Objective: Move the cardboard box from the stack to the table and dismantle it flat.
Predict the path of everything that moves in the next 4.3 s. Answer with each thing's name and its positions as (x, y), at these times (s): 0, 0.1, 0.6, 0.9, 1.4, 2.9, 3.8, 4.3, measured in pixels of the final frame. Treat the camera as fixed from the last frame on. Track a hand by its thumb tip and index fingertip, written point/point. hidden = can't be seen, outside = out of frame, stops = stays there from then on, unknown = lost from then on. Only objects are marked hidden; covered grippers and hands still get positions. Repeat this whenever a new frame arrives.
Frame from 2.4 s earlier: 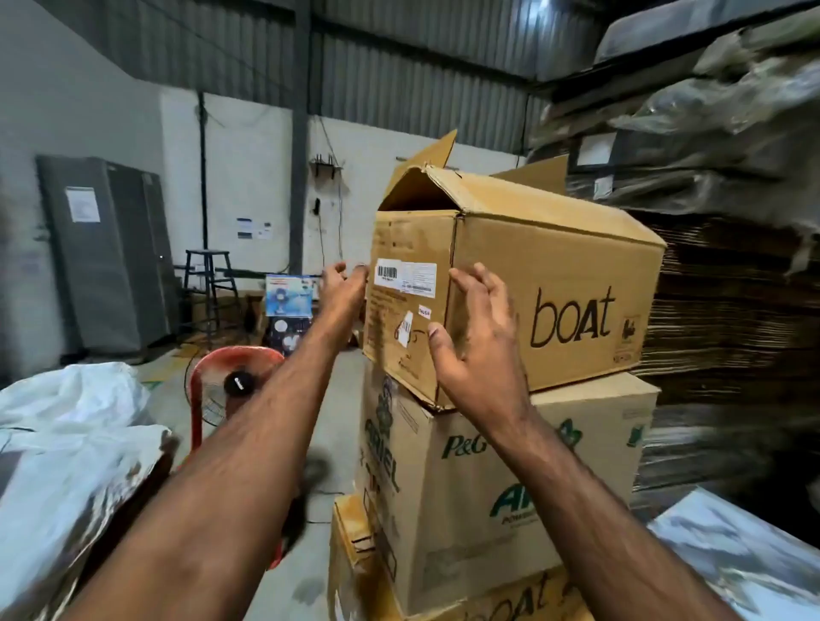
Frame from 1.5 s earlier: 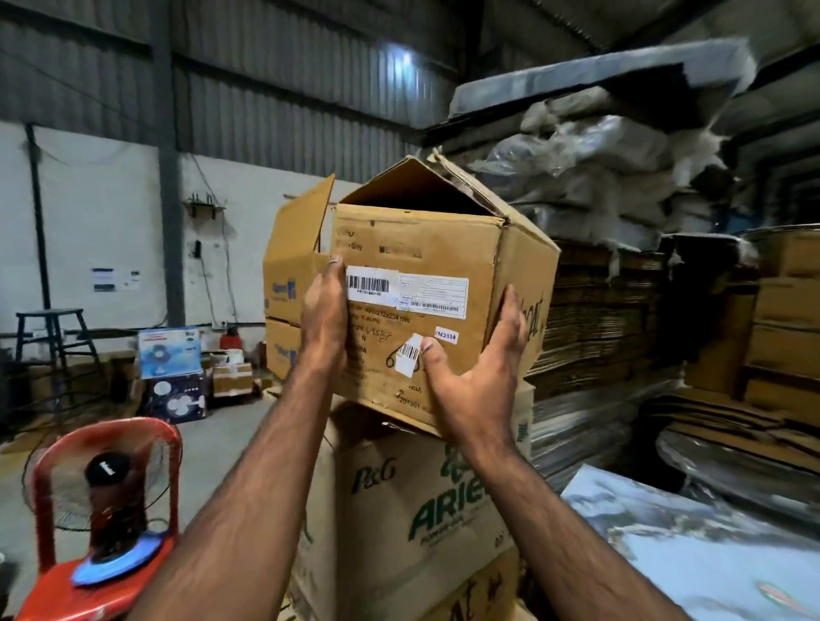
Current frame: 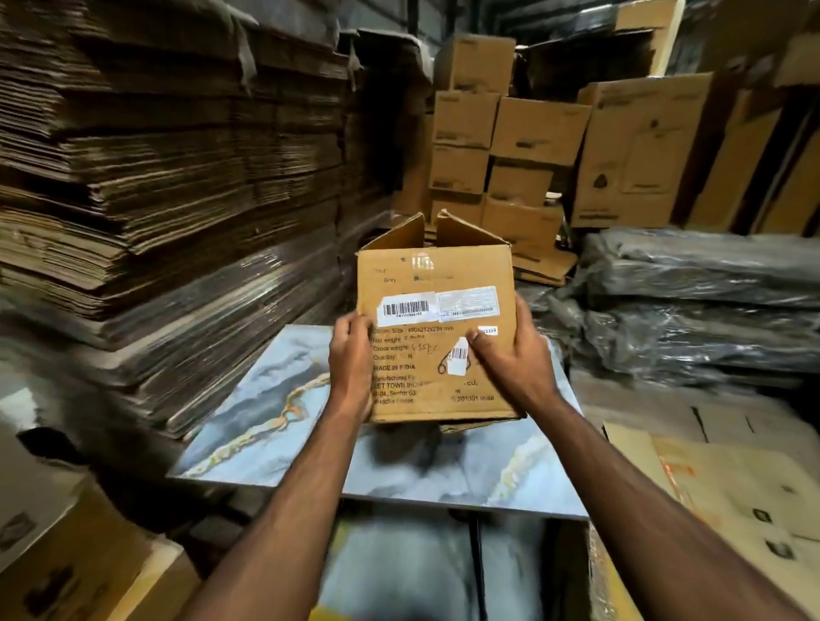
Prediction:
brown boAt cardboard box: (438, 320) (437, 316) (455, 357) (468, 358) (472, 351) (459, 337) (478, 349) (481, 348)
left hand: (370, 313)/(374, 317) (374, 312)/(375, 312) (410, 380)/(407, 374) (430, 407)/(429, 385) (500, 354)/(495, 318) (403, 361)/(440, 367) (425, 434)/(465, 452) (432, 370)/(452, 388)
right hand: (468, 328)/(500, 295) (469, 325)/(500, 295) (485, 375)/(508, 368) (511, 413)/(524, 389) (546, 429)/(524, 440) (533, 323)/(525, 323) (469, 382)/(465, 380) (489, 342)/(486, 352)

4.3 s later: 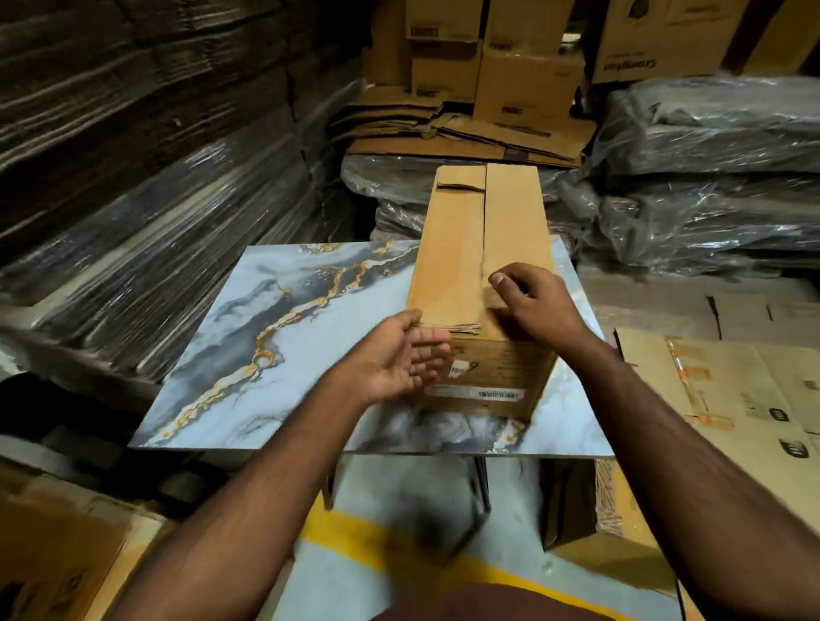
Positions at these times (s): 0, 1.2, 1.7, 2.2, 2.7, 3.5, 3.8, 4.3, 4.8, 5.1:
brown boAt cardboard box: (484, 282) (482, 286) (481, 284) (485, 276) (481, 286) (480, 278) (496, 278) (498, 287) (497, 271) (501, 270)
left hand: (420, 318)/(448, 341) (484, 253)/(440, 255) (466, 240)/(446, 248) (482, 270)/(433, 254) (453, 280)/(436, 259) (454, 284)/(444, 261) (459, 271)/(443, 251) (474, 261)/(447, 239) (454, 216)/(431, 209) (449, 197)/(431, 188)
right hand: (496, 275)/(492, 288) (499, 274)/(490, 276) (449, 286)/(475, 268) (441, 317)/(481, 312) (452, 424)/(478, 386) (422, 212)/(443, 225) (466, 226)/(506, 193) (521, 268)/(539, 227) (489, 231)/(487, 201) (476, 219)/(476, 199)

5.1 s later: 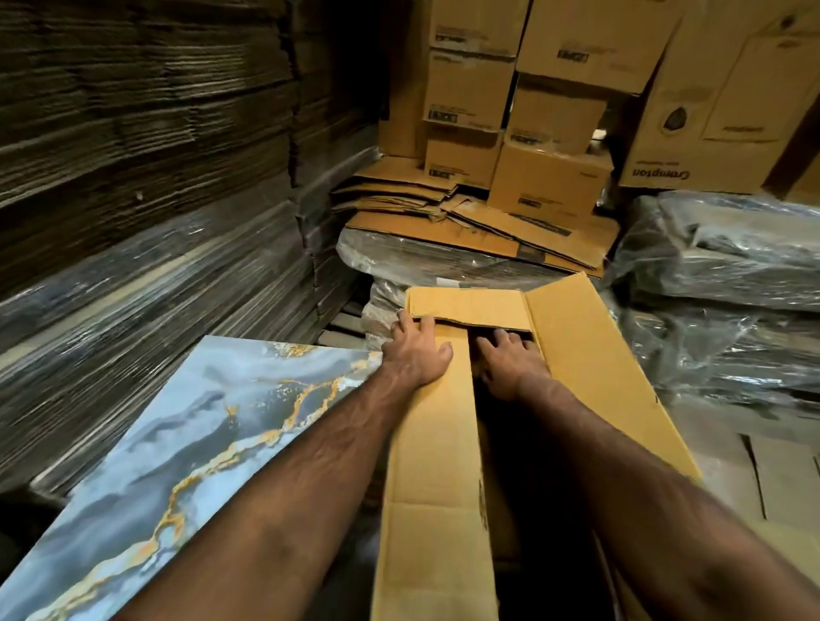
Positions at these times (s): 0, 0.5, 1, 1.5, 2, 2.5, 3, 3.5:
brown boAt cardboard box: (506, 455) (500, 411) (494, 419) (507, 453) (474, 467) (472, 464) (471, 441) (442, 439)
left hand: (446, 343)/(424, 322) (461, 335)/(435, 300) (460, 334)/(435, 299) (508, 351)/(483, 347) (448, 336)/(413, 304) (412, 413)/(398, 410) (391, 409)/(387, 395) (316, 408)/(297, 408)
right hand: (479, 374)/(481, 342) (479, 311)/(485, 261) (484, 326)/(488, 281) (523, 400)/(541, 357) (522, 407)/(533, 377) (535, 409)/(562, 402) (558, 412)/(552, 392) (555, 384)/(545, 354)

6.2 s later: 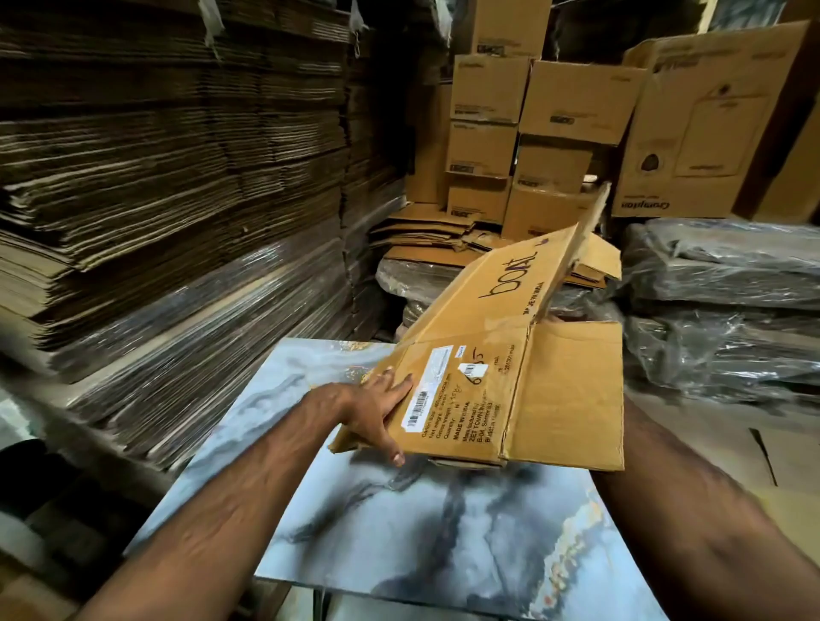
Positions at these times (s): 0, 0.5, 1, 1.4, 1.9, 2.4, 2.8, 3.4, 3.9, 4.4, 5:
brown boAt cardboard box: (493, 352) (482, 315) (471, 281) (397, 299) (416, 291) (465, 265) (487, 370) (493, 409) (465, 497) (445, 549) (770, 523)

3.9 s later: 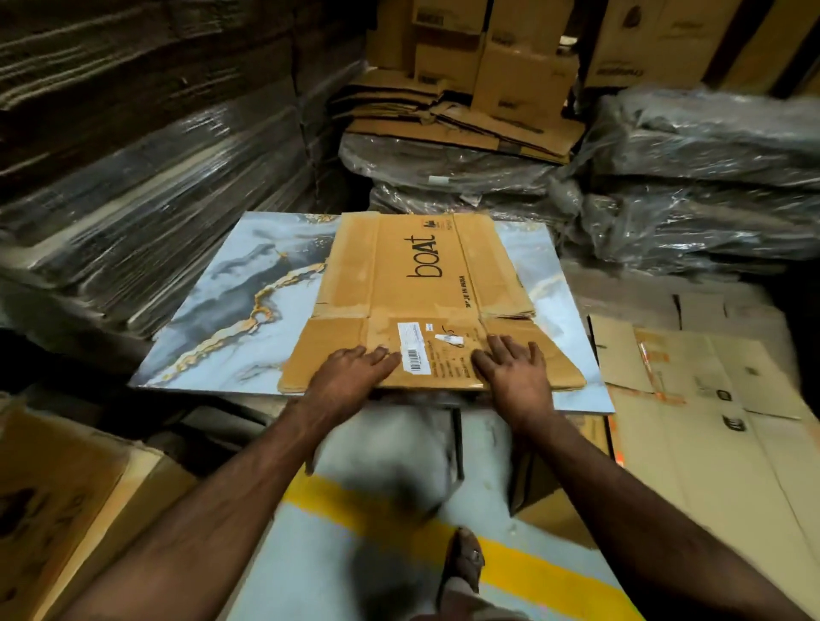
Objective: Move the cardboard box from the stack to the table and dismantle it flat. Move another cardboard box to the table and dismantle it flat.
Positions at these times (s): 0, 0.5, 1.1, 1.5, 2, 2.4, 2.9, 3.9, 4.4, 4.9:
brown boAt cardboard box: (425, 301) (410, 322) (651, 281) outside (780, 400) (769, 409) (675, 411) stops
left hand: (365, 379)/(397, 347) (318, 386)/(365, 347) (516, 316)/(579, 278) (718, 319)/(769, 291) (675, 445)/(684, 433) (705, 483)/(711, 469) (646, 398)/(660, 373) outside outside unknown
right hand: (485, 393)/(477, 360) (502, 396)/(487, 358) (760, 365)/(760, 332) outside outside/(810, 486) (812, 546)/(784, 501) (703, 414)/(682, 383) outside outside unknown

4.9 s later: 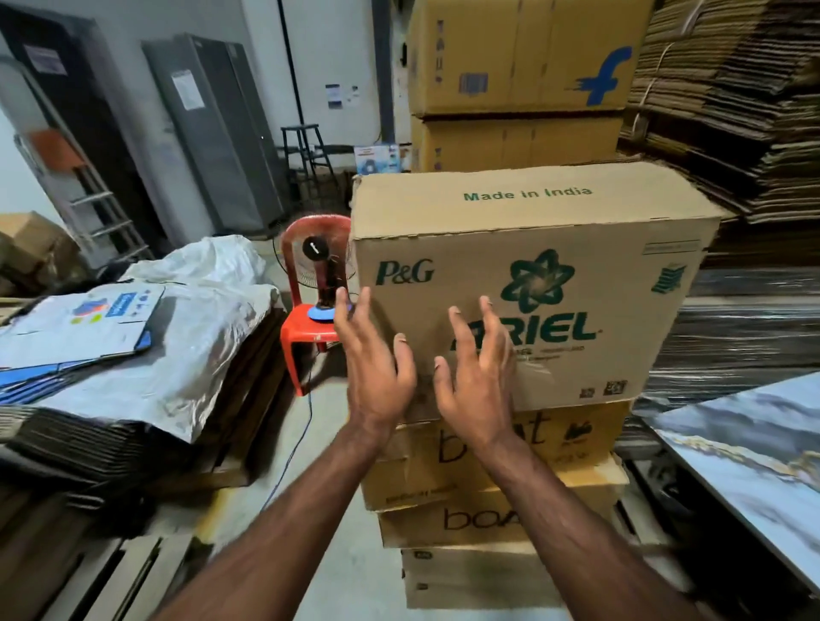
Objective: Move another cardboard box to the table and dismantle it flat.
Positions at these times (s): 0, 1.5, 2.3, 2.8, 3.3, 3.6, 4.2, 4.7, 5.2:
Ariel cardboard box with green print: (525, 288) (561, 296) outside outside outside outside outside outside outside
left hand: (398, 335)/(364, 291) (453, 243)/(466, 246) outside outside outside outside outside outside outside
right hand: (439, 358)/(456, 310) (609, 332)/(735, 311) outside outside outside outside outside outside outside

